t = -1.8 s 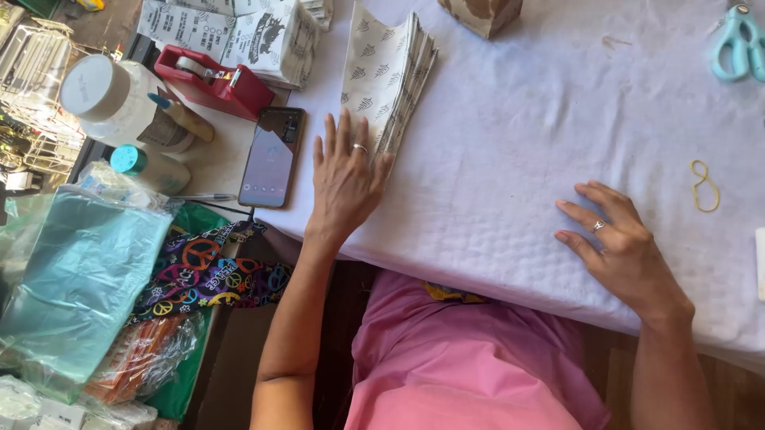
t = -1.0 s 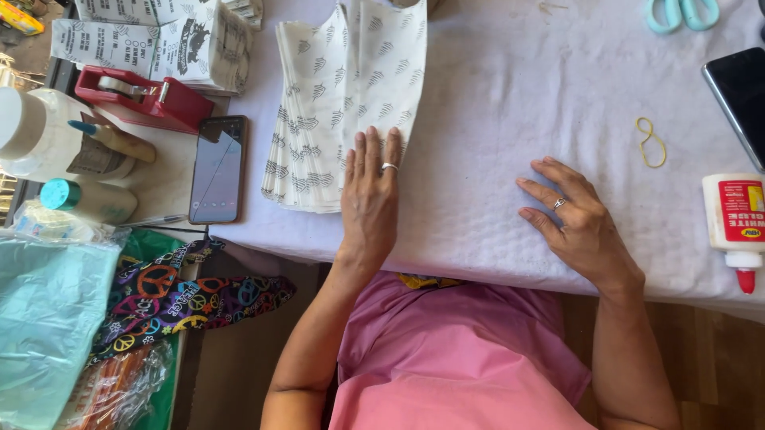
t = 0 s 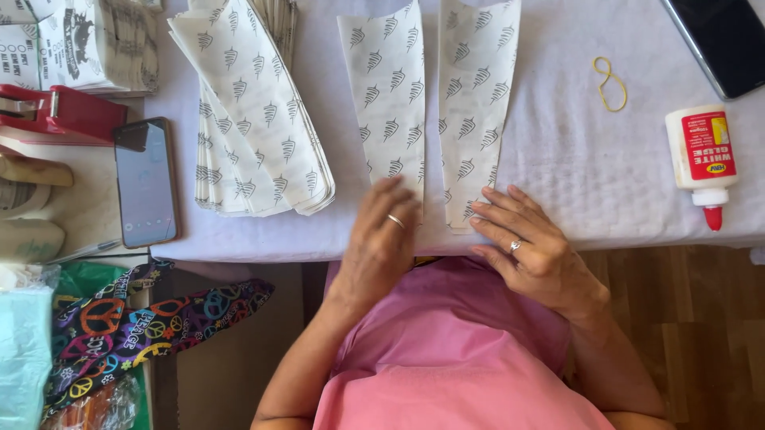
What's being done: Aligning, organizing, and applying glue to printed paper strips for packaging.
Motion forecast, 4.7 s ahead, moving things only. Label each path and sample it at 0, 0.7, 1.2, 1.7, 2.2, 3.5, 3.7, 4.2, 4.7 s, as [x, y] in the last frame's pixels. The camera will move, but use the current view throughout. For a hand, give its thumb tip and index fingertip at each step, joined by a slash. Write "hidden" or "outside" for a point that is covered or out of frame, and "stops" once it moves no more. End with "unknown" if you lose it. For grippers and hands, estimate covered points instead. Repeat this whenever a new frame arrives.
white patterned paper sleeve: [475, 110] [482, 117] [481, 111] [484, 115] [501, 106] [559, 104] [559, 104] [559, 104] [572, 99]
white patterned paper sleeve: [387, 105] [387, 105] [387, 105] [387, 105] [387, 105] [459, 111] [466, 110] [465, 115] [480, 115]
left hand: [419, 213]/[421, 206] [480, 237]/[476, 232] [482, 233]/[476, 231] [472, 230]/[476, 223] [471, 233]/[483, 230] [471, 238]/[468, 224] [470, 239]/[469, 230] [457, 227]/[465, 222] [467, 229]/[484, 211]
right hand: [470, 245]/[467, 222] [491, 234]/[493, 233] [490, 229]/[495, 232] [501, 223]/[499, 221] [493, 226]/[490, 199] [473, 235]/[475, 219] [476, 238]/[481, 231] [481, 227]/[484, 227] [546, 208]/[547, 184]

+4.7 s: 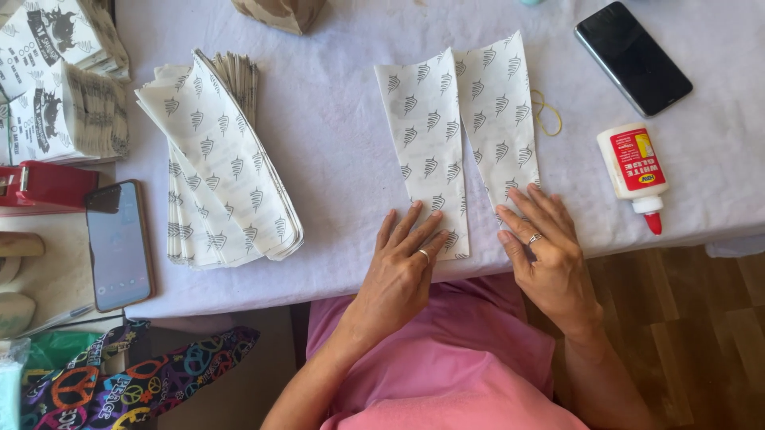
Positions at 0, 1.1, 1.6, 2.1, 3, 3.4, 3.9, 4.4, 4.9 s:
thick stack of printed paper sleeves: [221, 165] [221, 165] [226, 165] [225, 161] [222, 152] [151, 144] [251, 156] [302, 160] [318, 159]
white patterned paper sleeve: [502, 134] [522, 147] [380, 265] stops
white patterned paper sleeve: [428, 153] [440, 166] [440, 166] [440, 166] [448, 155] [463, 149] [459, 161] stops
left hand: [432, 257]/[446, 238] [286, 213]/[282, 203] [210, 163]/[191, 197] [232, 175]/[188, 178] [223, 183]/[180, 162] [121, 192]/[59, 129] [254, 180]/[223, 160] [281, 180]/[250, 154] [304, 187]/[279, 164]
right hand: [501, 230]/[498, 208] [538, 216]/[544, 202] [273, 232]/[264, 203] [397, 180]/[392, 149] [503, 169]/[511, 150] [511, 160]/[523, 151] [427, 182]/[428, 159] [330, 217]/[335, 181] [334, 198]/[343, 171]

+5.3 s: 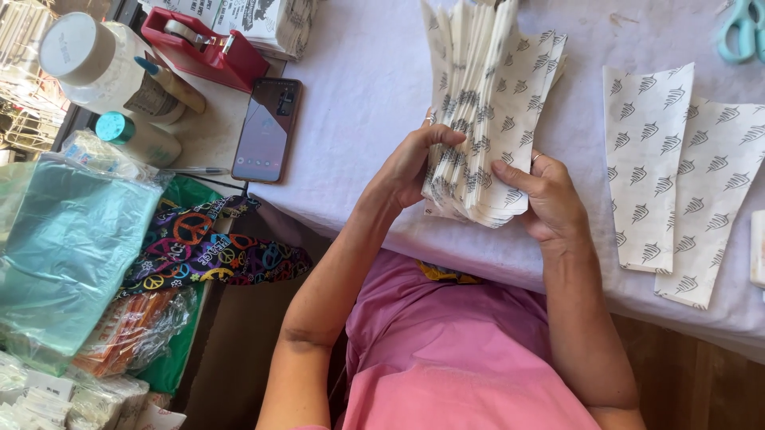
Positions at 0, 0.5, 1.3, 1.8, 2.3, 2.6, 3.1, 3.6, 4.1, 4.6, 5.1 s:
thick stack of printed paper sleeves: [484, 117] [482, 116] [483, 123] [484, 123] [503, 122] [502, 127] [502, 127] [501, 126] [474, 118] [440, 42] [428, 114]
thin stack of printed paper sleeves: hidden hidden hidden [430, 121] [390, 89] [333, 23] [372, 52] [352, 52] stops
left hand: [465, 139]/[448, 114] [460, 118]/[439, 112] [457, 157]/[448, 130] [462, 161]/[443, 129] [401, 132]/[379, 84] [323, 70]/outside [373, 102]/[334, 29] [424, 91]/[390, 99] [489, 153]/[435, 101] [400, 133]/[411, 98] [469, 173]/[442, 118]
right hand: [490, 158]/[492, 146] [500, 152]/[506, 139] [501, 160]/[518, 138] [503, 161]/[522, 138] [507, 163]/[529, 137] [508, 170]/[530, 141] [512, 171]/[532, 137] [508, 170]/[535, 138] [461, 190]/[491, 140] [461, 188]/[468, 141] [513, 182]/[515, 150]

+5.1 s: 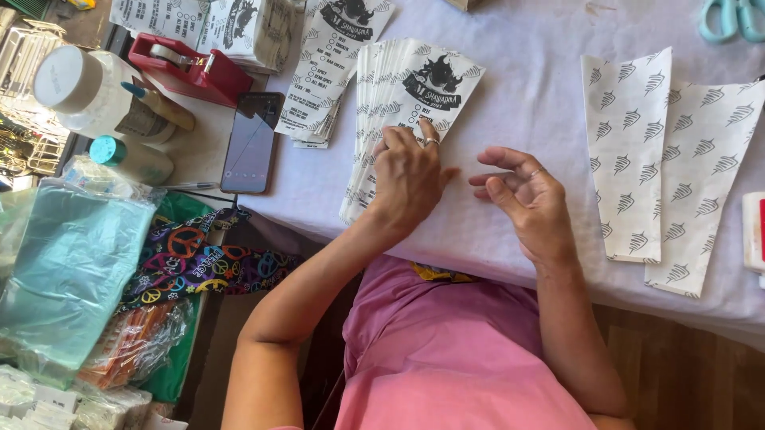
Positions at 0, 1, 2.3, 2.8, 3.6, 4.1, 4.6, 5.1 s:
thick stack of printed paper sleeves: [406, 119] [405, 127] [392, 132] stops
white patterned paper sleeve: [699, 189] [712, 178] [721, 180] stops
white patterned paper sleeve: hidden [427, 129] [577, 164] [594, 147] [592, 153] [585, 158] [586, 153] [595, 154]
left hand: [453, 175]/[421, 122] [454, 148]/[441, 108] [530, 168]/[566, 114] [545, 154]/[589, 103] [550, 239]/[560, 227] [554, 261]/[560, 252] [560, 246]/[558, 244] [549, 252]/[567, 233]
right hand: [490, 182]/[491, 150] [605, 259]/[627, 234] [620, 262]/[626, 245] [620, 263]/[628, 245] [598, 262]/[603, 244] [576, 266]/[582, 257] [572, 252]/[581, 254] [591, 255]/[592, 241]

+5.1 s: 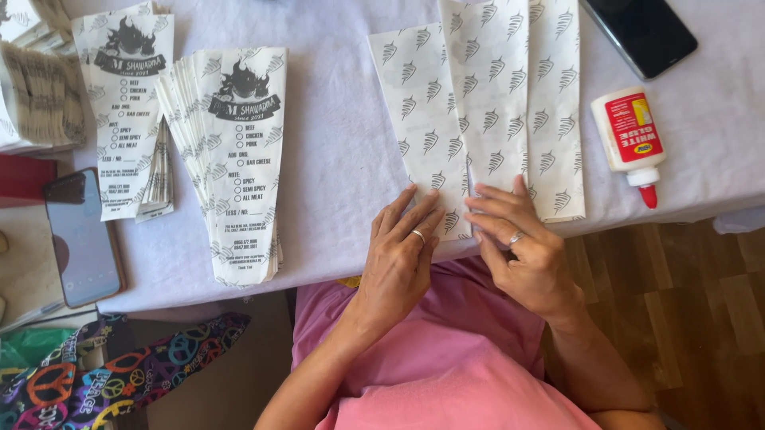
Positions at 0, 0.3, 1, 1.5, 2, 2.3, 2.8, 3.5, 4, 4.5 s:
white patterned paper sleeve: hidden hidden [247, 148] [354, 133] [362, 132] [339, 127] [410, 80] [378, 130] stops
white patterned paper sleeve: hidden hidden hidden [237, 170] [246, 155] [256, 162] stops
left hand: [434, 237]/[443, 212] [438, 229]/[448, 203] [245, 231]/[246, 171] [356, 191]/[359, 149] [389, 179]/[327, 143] [344, 180]/[312, 126] [417, 192]/[432, 131] [402, 241]/[408, 225] [402, 241]/[396, 239] [398, 230]/[394, 222]
right hand: [468, 229]/[462, 216] [493, 220]/[495, 197] [540, 211]/[546, 188] [482, 230]/[486, 197] [459, 226]/[458, 199] [463, 222]/[463, 199] [458, 221]/[458, 195] [427, 242]/[418, 224] [410, 243]/[411, 237] [407, 232]/[414, 233]

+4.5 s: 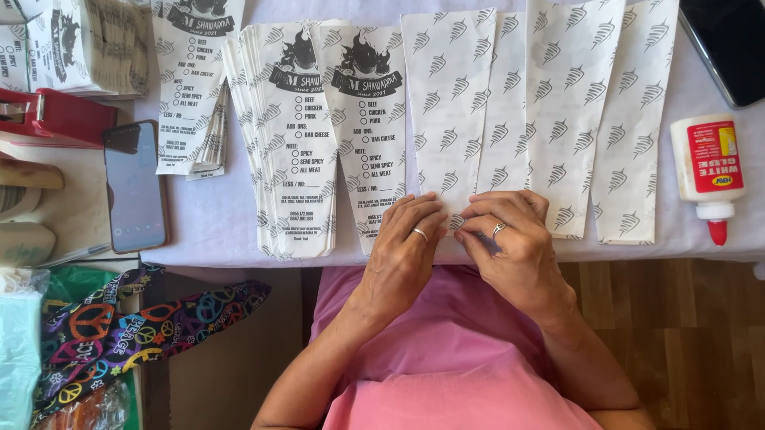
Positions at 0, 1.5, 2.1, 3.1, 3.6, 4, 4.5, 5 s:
thick stack of printed paper sleeves: [287, 141] [287, 141] [287, 141] [287, 141] [287, 141] [287, 141] [287, 141] [282, 112]
white patterned paper sleeve: [367, 134] [351, 111] [336, 78] [392, 133] [391, 129] [394, 127] stops
left hand: [448, 226]/[445, 217] [360, 178]/[309, 150] [328, 146]/[322, 146] [400, 231]/[403, 218] [382, 238]/[384, 235] [394, 233]/[386, 227] [337, 213]/[345, 210] [309, 199]/[221, 153]
right hand: [455, 228]/[463, 231] [471, 236]/[447, 220] [470, 236]/[444, 218] [445, 240]/[424, 225] [397, 239]/[401, 234] [397, 231]/[406, 232] stops

